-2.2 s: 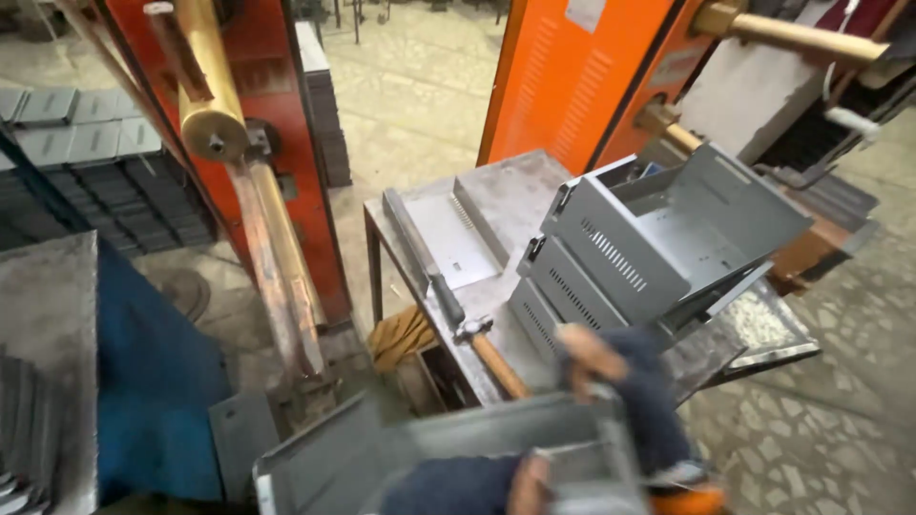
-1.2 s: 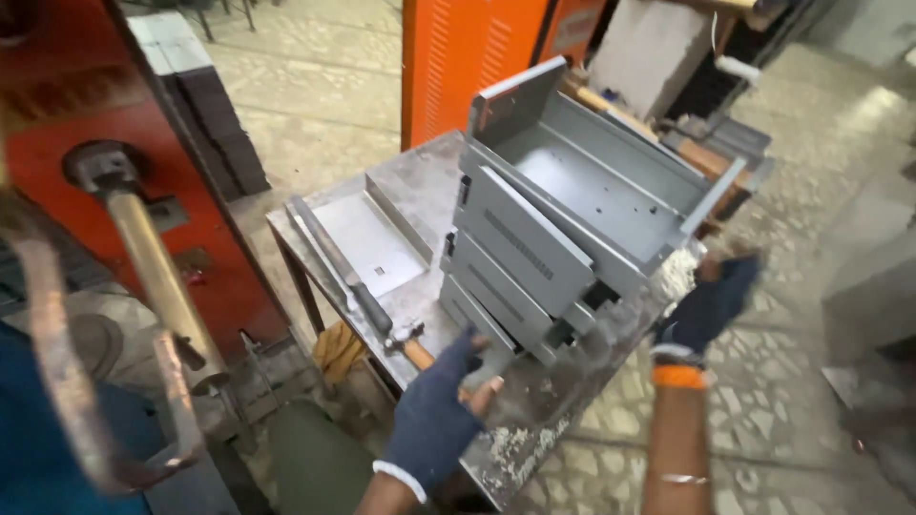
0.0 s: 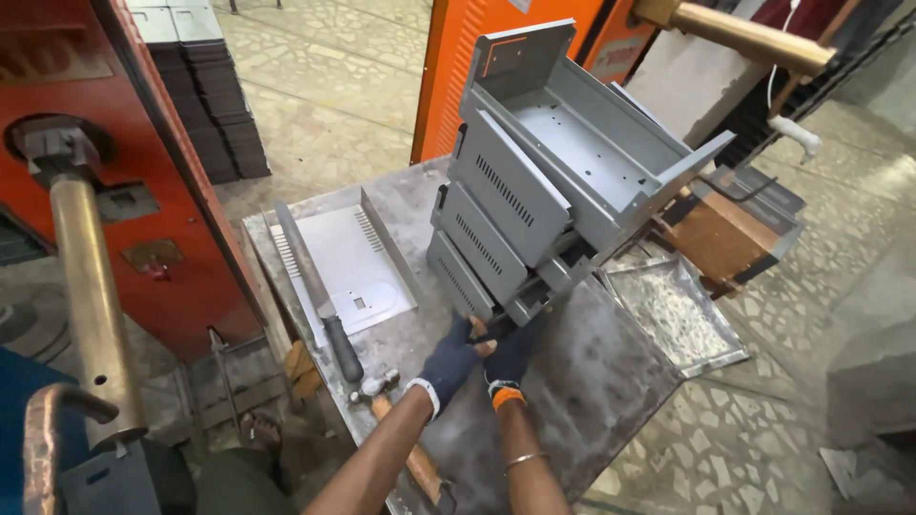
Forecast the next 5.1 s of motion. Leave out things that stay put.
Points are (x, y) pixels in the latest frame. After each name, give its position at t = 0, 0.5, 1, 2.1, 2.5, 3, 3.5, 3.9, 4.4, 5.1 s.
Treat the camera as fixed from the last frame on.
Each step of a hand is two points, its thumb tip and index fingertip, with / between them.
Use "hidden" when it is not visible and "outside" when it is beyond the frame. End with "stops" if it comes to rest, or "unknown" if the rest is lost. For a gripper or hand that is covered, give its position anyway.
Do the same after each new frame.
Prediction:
grey metal enclosure: (580, 143) outside stops
stack of grey vented metal enclosures: (508, 236) (479, 243) stops
grey folded metal chassis: hidden hidden outside outside outside outside outside outside hidden (93, 457)
left hand: (495, 343)/(480, 321) (456, 364)/(420, 331) (237, 509)/(240, 477) outside outside outside outside outside outside outside/(62, 493)
right hand: (477, 319)/(547, 305) (476, 321)/(530, 313) (283, 481)/(292, 448) outside outside outside outside outside outside (161, 495)/(186, 466)

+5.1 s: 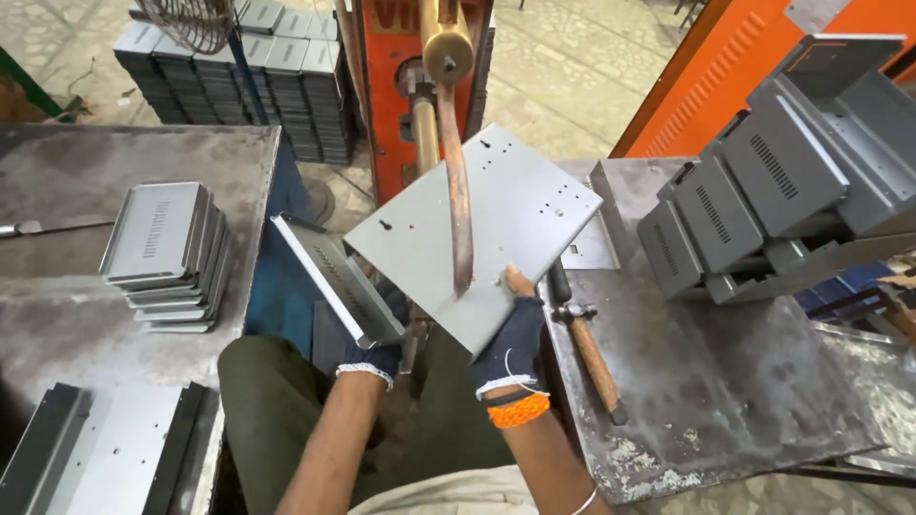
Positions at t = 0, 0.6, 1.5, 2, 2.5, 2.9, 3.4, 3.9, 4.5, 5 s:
grey folded metal chassis: (479, 229) (497, 227) (499, 238) (493, 232) (490, 231) (496, 230) (498, 237) (497, 228) (501, 201) (501, 202)
grey vented end panel: (336, 279) (378, 256) (409, 296) (403, 285) (383, 345) (377, 354) (406, 302) (406, 283) (415, 249) (411, 244)
left hand: (341, 284)/(376, 276) (346, 248)/(394, 262) (385, 266)/(412, 282) (417, 298)/(398, 283) (399, 363)/(415, 359) (345, 345)/(405, 322) (370, 265)/(410, 283) (413, 283)/(393, 265) (477, 333)/(394, 247) (476, 331)/(393, 240)
right hand: (515, 264)/(509, 264) (505, 291)/(495, 278) (511, 307)/(488, 285) (521, 296)/(511, 276) (504, 294)/(500, 281) (504, 296)/(497, 279) (510, 297)/(502, 284) (508, 293)/(506, 279) (509, 245)/(511, 234) (503, 262)/(499, 248)

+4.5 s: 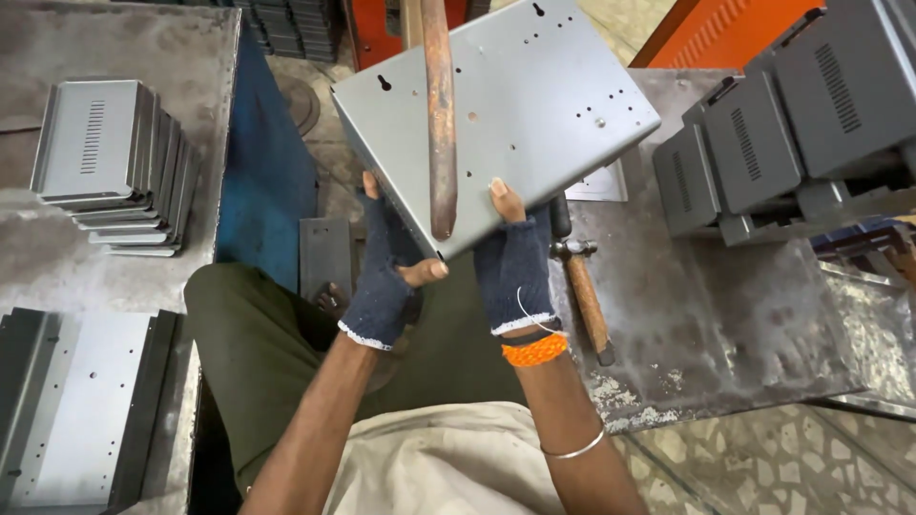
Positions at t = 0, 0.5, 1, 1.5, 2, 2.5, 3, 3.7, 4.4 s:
grey folded metal chassis: (494, 122) (493, 123) (512, 131) (508, 169) (521, 150) (518, 142) (518, 144) (520, 150) (519, 156)
grey vented end panel: (384, 179) (381, 174) (397, 181) (439, 274) (494, 274) (485, 269) (486, 270) (487, 274) (487, 284)
left hand: (456, 276)/(364, 170) (455, 275)/(362, 162) (449, 270)/(369, 161) (363, 205)/(350, 154) (393, 212)/(420, 185) (394, 206)/(418, 187) (398, 218)/(411, 188) (393, 207)/(418, 189) (394, 219)/(415, 202)
right hand: (499, 179)/(502, 164) (490, 198)/(486, 181) (504, 194)/(503, 182) (551, 232)/(549, 222) (588, 205)/(577, 196) (576, 207)/(568, 203) (581, 209)/(570, 212) (582, 210)/(575, 209) (587, 220)/(584, 215)

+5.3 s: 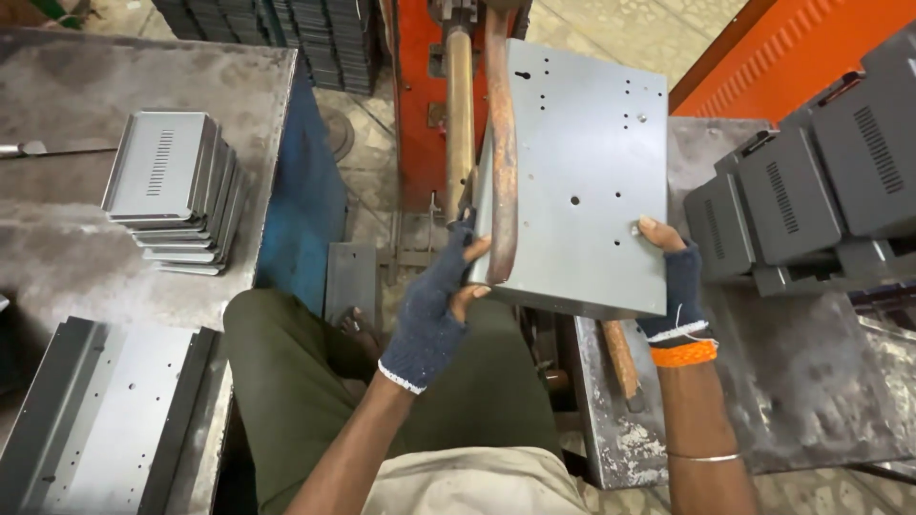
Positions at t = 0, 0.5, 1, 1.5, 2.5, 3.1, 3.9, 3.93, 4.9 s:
grey folded metal chassis: (572, 179) (559, 162) (521, 167) (480, 159) (518, 283) (592, 251) (591, 232) (588, 229) (571, 285)
grey vented end panel: (572, 305) (540, 285) (501, 292) (448, 280) (459, 278) (473, 265) (472, 260) (469, 257) (452, 299)
left hand: (490, 282)/(491, 239) (469, 264)/(439, 199) (419, 263)/(413, 215) (374, 252)/(368, 215) (485, 234)/(457, 186) (497, 282)/(475, 206) (494, 288)/(471, 207) (495, 281)/(474, 200) (376, 240)/(416, 211)
right hand: (647, 219)/(639, 223) (634, 206)/(620, 204) (587, 224)/(572, 225) (542, 231)/(525, 219) (539, 235)/(531, 218) (541, 204)/(558, 220) (553, 224)/(566, 229) (550, 216)/(559, 222) (534, 244)/(562, 286)

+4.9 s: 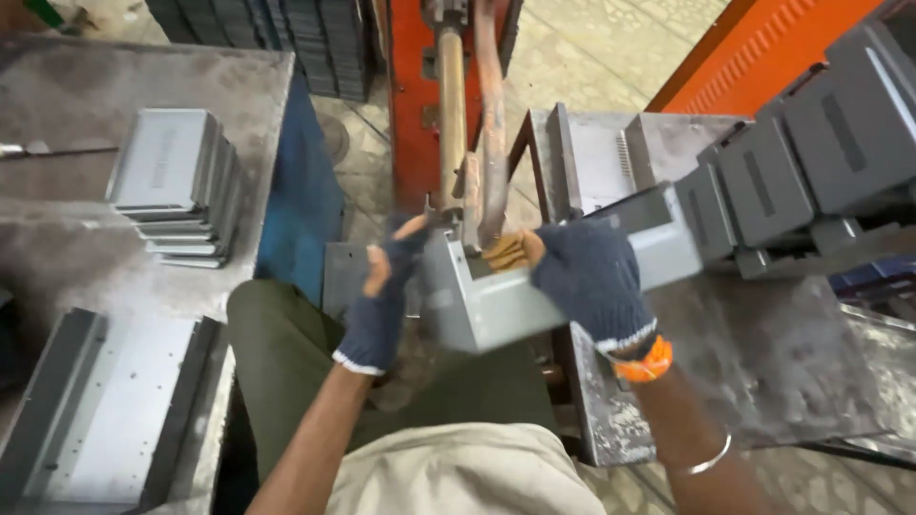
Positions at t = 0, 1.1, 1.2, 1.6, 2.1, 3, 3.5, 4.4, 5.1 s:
grey folded metal chassis: (558, 279) (540, 344) (543, 341) (537, 334) (415, 336) (364, 221) (370, 212) (376, 199) (394, 204)
grey vented end panel: (447, 293) (556, 310) (558, 306) (559, 295) (528, 327) (514, 271) (514, 264) (515, 245) (519, 252)
wooden-handled ball-peen hammer: (618, 365) (640, 446) (622, 477) (561, 477) (597, 331) (611, 339) stops
left hand: (375, 243)/(413, 215) (462, 319)/(475, 335) (462, 317)/(474, 337) (462, 321)/(477, 333) (453, 292)/(442, 331) (449, 216)/(427, 221) (444, 206)/(431, 212) (458, 197)/(439, 195) (459, 205)/(444, 198)
right hand: (523, 241)/(551, 280) (626, 411)/(627, 394) (590, 449)/(605, 418) (534, 437)/(549, 408) (592, 326)/(597, 297) (490, 303)/(512, 215) (494, 283)/(517, 215) (538, 230)/(513, 200) (571, 238)/(514, 233)

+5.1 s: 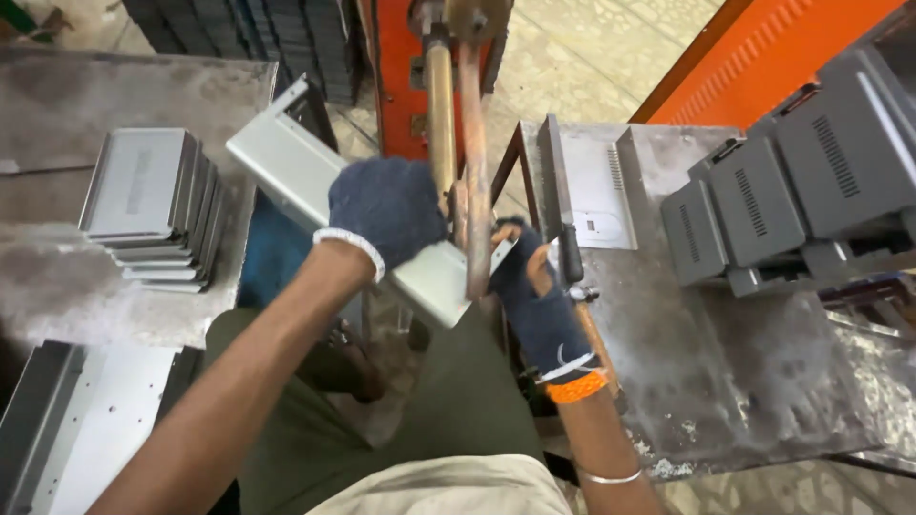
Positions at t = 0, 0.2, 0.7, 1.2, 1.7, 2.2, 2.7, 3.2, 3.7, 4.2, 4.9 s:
grey folded metal chassis: (365, 215) (367, 215) (484, 437) (765, 388) (756, 387) (754, 369) stops
grey vented end panel: (498, 260) (501, 261) (678, 462) (674, 395) (658, 374) (678, 372) stops
grey folded metal chassis: (93, 422) (93, 422) hidden hidden hidden hidden (89, 437) (97, 401) (144, 319) (231, 272) (249, 197)
grey vented end panel: (136, 182) (136, 182) (136, 182) (136, 182) (136, 182) (136, 182) (136, 182) (136, 182) (136, 182) (122, 157) (155, 205)
left hand: (432, 216)/(417, 208) (432, 225)/(416, 224) (636, 427)/(591, 443) (677, 405)/(685, 381) (623, 376)/(628, 355) (468, 318)/(458, 307) (183, 369)/(148, 401) (171, 364)/(151, 353) (236, 268)/(203, 237) (152, 179)/(128, 169) (107, 229)/(147, 212)
right hand: (549, 251)/(491, 243) (549, 256)/(488, 251) (694, 359)/(673, 397) (719, 369)/(738, 378) (680, 372)/(703, 359) (498, 361)/(502, 342) (304, 359)/(292, 339) (236, 377)/(198, 324) (229, 353)/(254, 254) (278, 327)/(328, 257) (293, 286)/(340, 237)

